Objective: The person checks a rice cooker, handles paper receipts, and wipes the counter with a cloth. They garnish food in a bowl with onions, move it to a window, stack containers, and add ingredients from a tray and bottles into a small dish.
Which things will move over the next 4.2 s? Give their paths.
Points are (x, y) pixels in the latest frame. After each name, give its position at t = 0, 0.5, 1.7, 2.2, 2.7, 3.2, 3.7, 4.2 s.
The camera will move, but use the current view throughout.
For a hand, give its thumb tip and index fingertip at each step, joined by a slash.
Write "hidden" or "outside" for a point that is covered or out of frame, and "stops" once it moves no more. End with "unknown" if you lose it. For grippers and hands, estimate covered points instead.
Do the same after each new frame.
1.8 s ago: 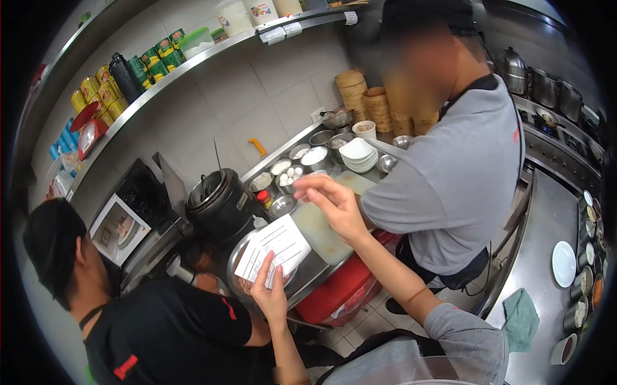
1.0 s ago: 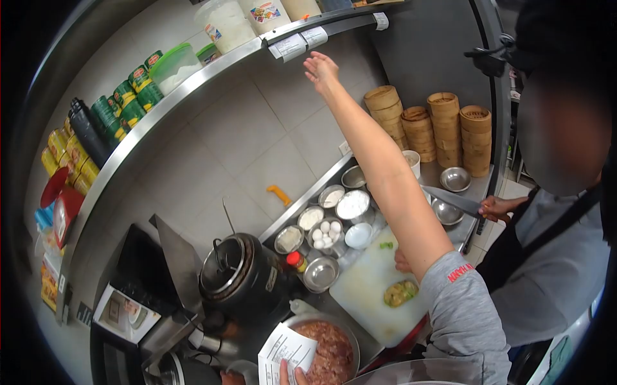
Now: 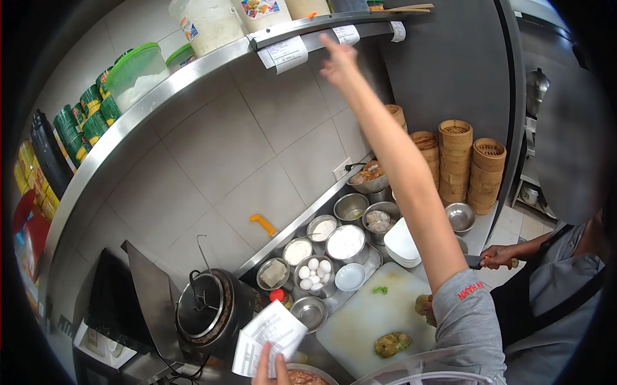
bunch of white order slips: (269, 339) (273, 318) (255, 339) (275, 213) (309, 55) (306, 44) (310, 47) (310, 47)
white paper receipt: (287, 54) (321, 43) (313, 47) (342, 33) (350, 35) stops
left hand: (280, 358)/(269, 347) (279, 341)/(268, 327) (264, 369)/(251, 358) (284, 249)/(272, 222) (303, 72)/(302, 61) (298, 51)/(289, 42) (371, 229)/(368, 220) outside
right hand: (320, 39)/(341, 46) (325, 49)/(345, 47) (346, 39)/(363, 50) (350, 36)/(370, 40) (335, 50)/(332, 50) (322, 39)/(324, 36) (443, 111)/(436, 103) unknown

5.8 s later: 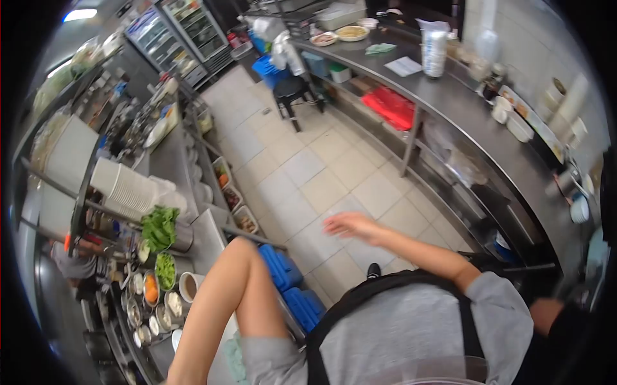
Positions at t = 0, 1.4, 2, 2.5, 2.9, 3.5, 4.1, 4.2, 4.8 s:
round white bowl of fried rice: (352, 33) (352, 33) (352, 33) (352, 33) (356, 28) (407, 17) (422, 23) stops
square white bowl of saucy meat with onion rings: (324, 38) (324, 38) (324, 38) (326, 41) (326, 48) (340, 42) (340, 47) (340, 47) (340, 41)
wooden clothespin: hidden (401, 23) (401, 23) (401, 23) (401, 23) (401, 23) (401, 23) (400, 23) (396, 36)

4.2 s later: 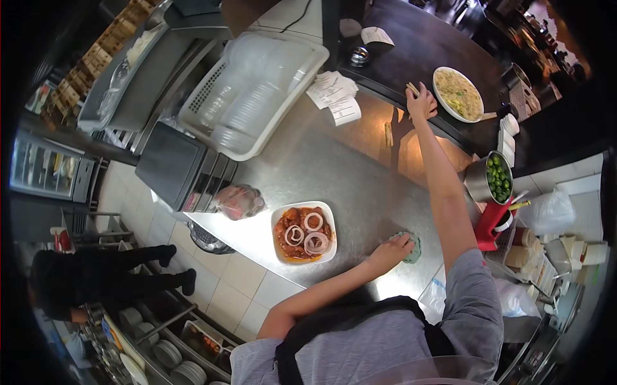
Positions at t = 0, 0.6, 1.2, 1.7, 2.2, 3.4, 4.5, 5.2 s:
green wiping cloth: (408, 247) (402, 243) (408, 243) (416, 234) (385, 223) (393, 231) (391, 237) (403, 248)
square white bowl of saucy meat with onion rings: (304, 233) (305, 233) (335, 249) (333, 239) (340, 238) (348, 242) (354, 245) (360, 254)
wooden clothespin: (413, 90) (417, 152) (453, 190) stops
left hand: (399, 257)/(410, 243) (276, 212)/(276, 210) (412, 257)/(419, 240) (310, 209)/(305, 206) (315, 211)/(312, 212) (334, 212)/(334, 207) (322, 253)/(324, 236) (348, 269)/(338, 245)
right hand: (411, 90)/(419, 87) (421, 154)/(418, 140) (434, 259)/(432, 257) (425, 221)/(421, 221) (367, 206)/(360, 200) (388, 233)/(378, 232) (395, 256)/(388, 250) (423, 253)/(413, 252)

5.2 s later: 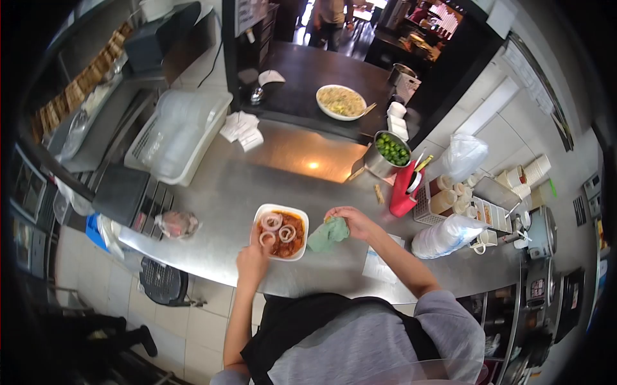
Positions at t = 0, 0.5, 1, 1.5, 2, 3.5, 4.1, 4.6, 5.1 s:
green wiping cloth: (328, 234) (349, 242) (287, 197) (318, 231) (313, 263) (246, 243) (249, 241) stops
square white bowl of saucy meat with onion rings: (281, 232) (281, 232) (280, 232) (281, 232) (306, 227) (308, 209) stops
bundle of white plastic bags with blue print: hidden hidden hidden hidden hidden (110, 246) (110, 249) (112, 253) (128, 244)
left hand: (273, 244)/(259, 227) (342, 228)/(341, 224) (267, 204)/(261, 205) (252, 232)/(253, 227) (298, 251)/(292, 250) (151, 279)/(153, 280) (126, 257)/(129, 257) (112, 250)/(119, 252) (126, 250)/(137, 248)
right hand: (333, 214)/(325, 217) (356, 229)/(348, 228) (281, 194)/(279, 189) (307, 221)/(304, 217) (322, 248)/(316, 244) (242, 259)/(234, 242) (247, 251)/(241, 237) stops

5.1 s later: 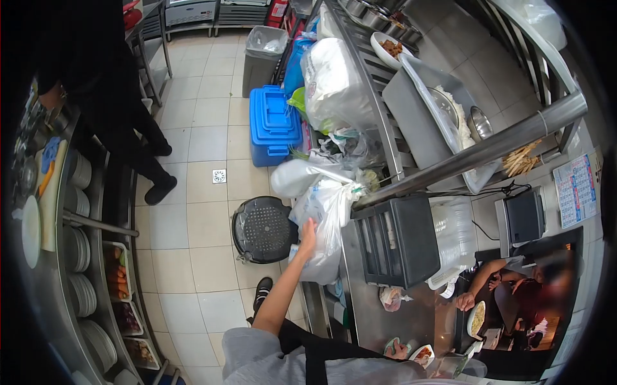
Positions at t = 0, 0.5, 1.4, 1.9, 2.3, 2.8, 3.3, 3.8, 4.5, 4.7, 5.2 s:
green wiping cloth: (395, 347) (395, 346) (397, 346) (394, 349) (396, 348) (389, 355) outside (397, 380) (402, 373) (403, 372) (404, 381)
small clear plastic bag: hidden hidden hidden (253, 217) (449, 306) (475, 316) (497, 307) (529, 319) hidden hidden hidden
bundle of white plastic bags with blue print: (323, 219) (321, 219) (318, 219) (298, 207) (298, 207) hidden hidden hidden hidden hidden hidden
left hand: (313, 218)/(315, 224) (297, 209)/(298, 207) (294, 198)/(286, 197) (247, 218)/(238, 220) (307, 233)/(292, 219) (487, 315)/(492, 309) (489, 314)/(494, 311) (435, 361)/(433, 357) (423, 356)/(422, 351) (420, 362)/(417, 356) (422, 364)/(422, 357)
right hand: (387, 350)/(395, 340) (387, 349)/(395, 340) (388, 349)/(395, 339) (388, 349)/(396, 341) (387, 350)/(397, 343) (380, 368)/(383, 362) outside/(411, 384) (414, 380)/(415, 374) (415, 377)/(417, 372) (415, 376)/(417, 370) outside

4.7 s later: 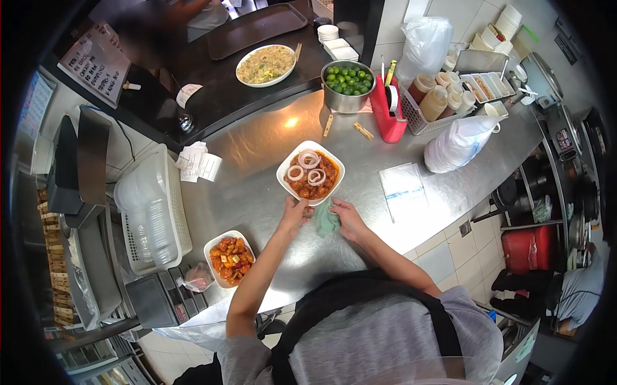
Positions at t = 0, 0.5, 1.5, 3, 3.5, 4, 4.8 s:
green wiping cloth: (327, 218) (350, 205) stops
square white bowl of saucy meat with onion rings: (310, 173) (309, 176) (470, 181) (476, 152) (477, 152) (476, 152) (466, 193)
metal tongs: hidden hidden hidden (522, 137) (500, 144) (512, 140) (518, 111)
left hand: (307, 199)/(301, 196) (307, 199)/(301, 191) (473, 199)/(468, 190) (485, 170)/(473, 163) (484, 170)/(470, 164) (483, 170)/(469, 164) (476, 214)/(461, 210)
right hand: (329, 208)/(323, 199) (367, 196)/(375, 177) (525, 142)/(525, 136) (529, 153)/(524, 143) (511, 148)/(507, 143) (522, 144)/(519, 135) (533, 127)/(527, 114)

